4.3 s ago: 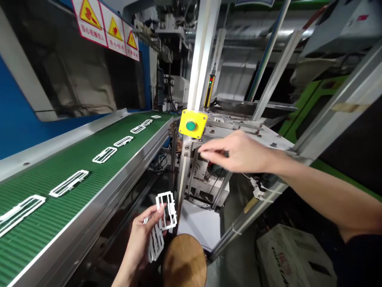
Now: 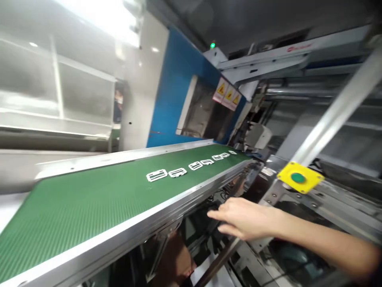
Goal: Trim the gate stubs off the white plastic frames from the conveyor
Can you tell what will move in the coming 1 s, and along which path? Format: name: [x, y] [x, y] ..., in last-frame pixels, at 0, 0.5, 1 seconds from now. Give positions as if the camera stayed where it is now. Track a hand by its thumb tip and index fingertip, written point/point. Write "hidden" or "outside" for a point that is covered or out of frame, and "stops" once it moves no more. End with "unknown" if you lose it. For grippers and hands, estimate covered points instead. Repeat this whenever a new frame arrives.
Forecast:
white plastic frame: [157, 175] [151, 179] [134, 177]
right hand: [224, 229]/[213, 217] [150, 182]/[148, 175] [130, 174]/[134, 168]

